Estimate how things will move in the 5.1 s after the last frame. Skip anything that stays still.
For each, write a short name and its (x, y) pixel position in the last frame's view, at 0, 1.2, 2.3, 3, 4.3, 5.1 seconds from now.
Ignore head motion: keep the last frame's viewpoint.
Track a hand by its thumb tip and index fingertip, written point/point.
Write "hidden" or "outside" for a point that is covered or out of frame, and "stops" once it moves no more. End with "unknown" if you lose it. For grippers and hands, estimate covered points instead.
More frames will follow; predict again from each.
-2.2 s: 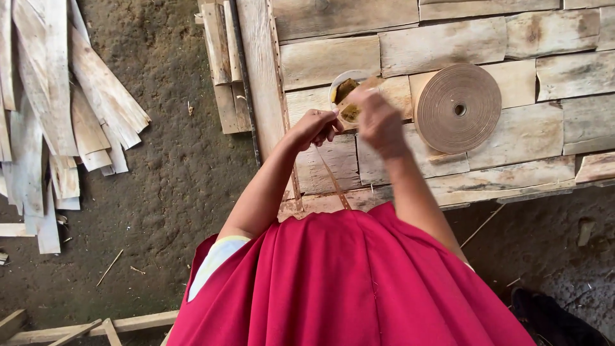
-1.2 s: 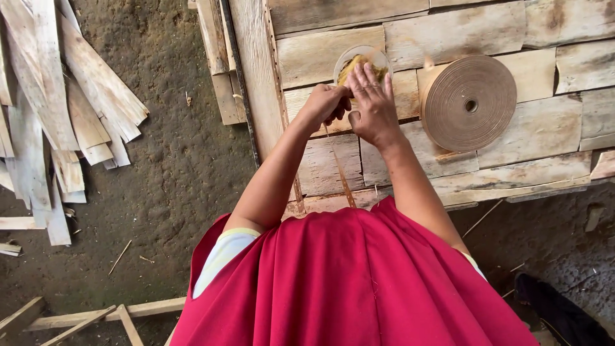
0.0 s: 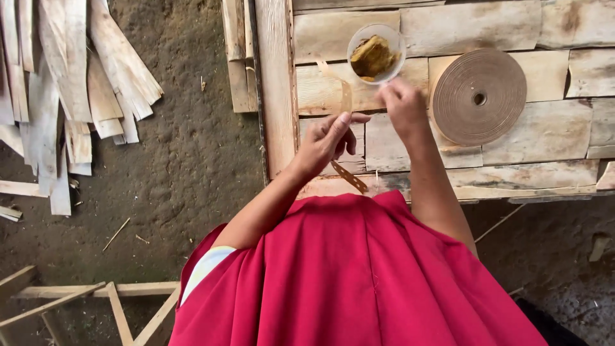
perforated brown paper tape strip: (344, 113) (372, 171) (368, 153) (369, 164) (367, 173) (365, 172)
clear plastic cup with yellow sponge: (375, 55) (375, 55) (375, 55) (375, 55) (375, 55) (387, 85)
left hand: (345, 116)/(366, 120) (374, 150)/(370, 138) (371, 111)/(366, 107) (370, 129)/(373, 110) (371, 152)/(372, 113) (371, 150)/(371, 113)
right hand: (379, 91)/(376, 98) (372, 196)/(368, 199) (366, 175)/(364, 184) (366, 175)/(363, 184) (369, 112)/(370, 95) (371, 122)/(370, 91)

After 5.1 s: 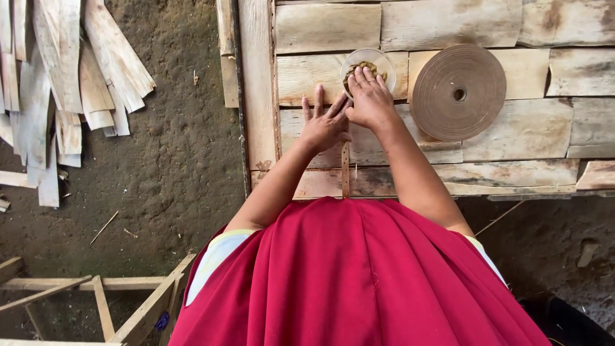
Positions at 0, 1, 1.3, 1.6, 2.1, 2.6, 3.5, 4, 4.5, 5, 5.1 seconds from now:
perforated brown paper tape strip: (345, 161) (348, 161) (347, 157) (348, 159) (347, 161) (347, 159) (345, 173) (347, 172) (347, 174) (340, 173) (347, 172)
left hand: (351, 139)/(352, 102) (352, 140)/(353, 99) (351, 139)/(352, 101) (351, 137)/(353, 100) (351, 137)/(353, 100) (347, 135)/(352, 99) (350, 158)/(355, 140) (350, 171)/(356, 138) (348, 176)/(355, 139) stops
right hand: (350, 110)/(350, 79) (343, 155)/(347, 155) (343, 162)/(344, 165) (345, 167)/(343, 174) (341, 171)/(343, 183) (342, 174)/(343, 187) (341, 177)/(340, 186) (342, 176)/(341, 185) (340, 180)/(339, 186) (332, 180)/(336, 180) (347, 173)/(350, 176)

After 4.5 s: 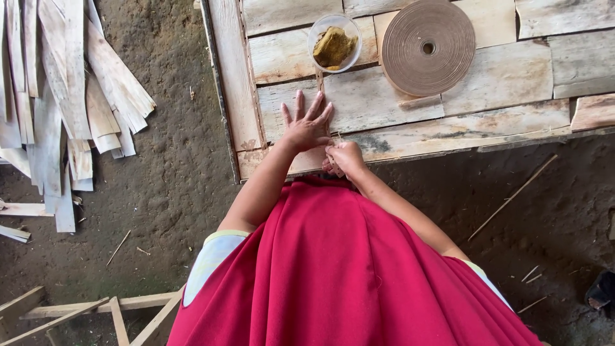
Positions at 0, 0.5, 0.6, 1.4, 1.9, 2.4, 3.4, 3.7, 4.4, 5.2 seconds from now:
perforated brown paper tape strip: (330, 142) (323, 142) (328, 137) (335, 143) (391, 146) (570, 157) outside outside outside (328, 77)
left hand: (331, 144)/(332, 106) (327, 145)/(332, 107) (327, 145)/(331, 103) (317, 84)/(324, 63) (396, 129)/(400, 93) (540, 161)/(539, 173) outside outside (576, 135)/(562, 154) (334, 64)/(340, 79)
right hand: (324, 150)/(324, 156) (314, 148)/(320, 149) (328, 138)/(332, 142) (330, 146)/(345, 138) (406, 133)/(407, 117) (597, 167)/outside outside outside outside (355, 79)/(329, 53)

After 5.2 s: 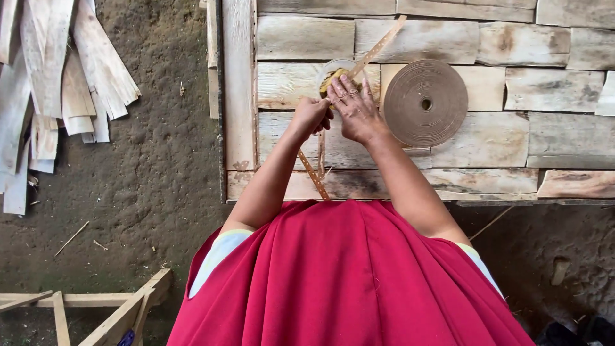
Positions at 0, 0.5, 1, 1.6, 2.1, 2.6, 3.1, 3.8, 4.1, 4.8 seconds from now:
perforated brown paper tape strip: (322, 111) (312, 152) (326, 140) (439, 161) (401, 178) (370, 131) (379, 98) (368, 79) (361, 65) (355, 56)
clear plastic cup with yellow sponge: (340, 80) (340, 80) (340, 80) (340, 80) (340, 80) (340, 80) (333, 91) (304, 108) stops
left hand: (330, 100)/(334, 115) (334, 111)/(338, 139) (334, 155)/(353, 145) (331, 142)/(329, 126) (354, 154)/(364, 158) (341, 92)/(339, 88) (315, 88)/(319, 70) (356, 34)/(358, 34) (358, 12)/(355, 8) (356, 9)/(350, 6)
right hand: (348, 118)/(327, 89) (338, 121)/(331, 86) (361, 126)/(359, 128) (440, 156)/(411, 151) (398, 188)/(382, 187) (373, 148)/(366, 165) (373, 93)/(364, 100) (377, 80)/(354, 88) (366, 72)/(347, 79) (358, 64)/(343, 74)

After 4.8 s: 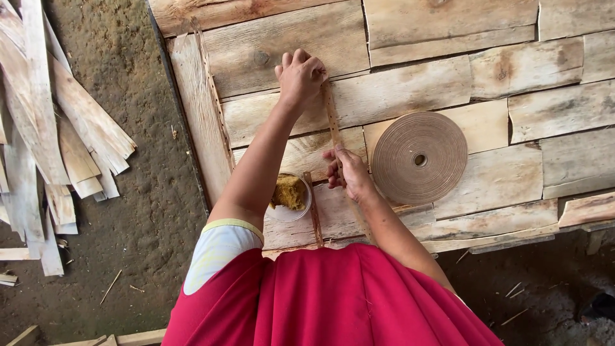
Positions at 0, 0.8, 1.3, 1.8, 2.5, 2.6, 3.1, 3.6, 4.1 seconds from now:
perforated brown paper tape strip: (334, 130) (336, 136) (335, 137) (338, 142) (330, 139) (342, 122) (344, 141) (347, 159) (350, 177)
left hand: (327, 74)/(319, 71) (332, 96)/(329, 72) (334, 111)/(330, 73) (339, 138)/(330, 74) (335, 139)/(329, 73) (332, 137)/(329, 72) (337, 140)/(328, 69) (343, 140)/(327, 70) (340, 144)/(330, 72)
right hand: (337, 146)/(324, 157) (336, 146)/(324, 162) (334, 147)/(323, 163) (334, 146)/(323, 163) (317, 149)/(321, 162) (339, 127)/(339, 134) (330, 89)/(362, 57) (322, 62)/(363, 24) (328, 129)/(359, 81)

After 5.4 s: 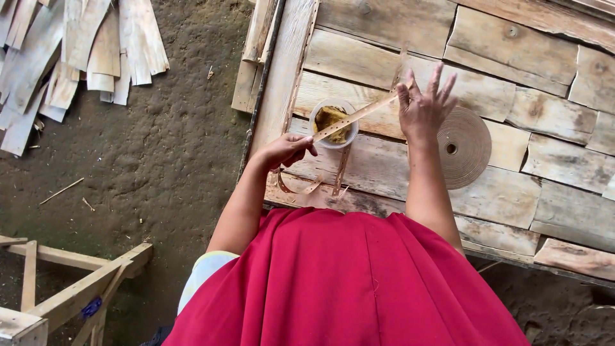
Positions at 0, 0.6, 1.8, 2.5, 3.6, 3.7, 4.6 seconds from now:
perforated brown paper tape strip: (341, 123) (324, 125) (455, 139) (431, 145) (411, 142) stops
left hand: (312, 139)/(315, 155) (316, 134)/(317, 146) (446, 155)/(460, 152) (431, 152)/(437, 136) (421, 97)/(420, 94) (419, 96)/(418, 93) (419, 97)/(419, 84)
right hand: (400, 85)/(410, 71) (327, 153)/(322, 121) (417, 158)/(445, 141) (417, 169)/(445, 145) (413, 158)/(411, 160) (415, 157)/(412, 160) (412, 150)/(409, 153)

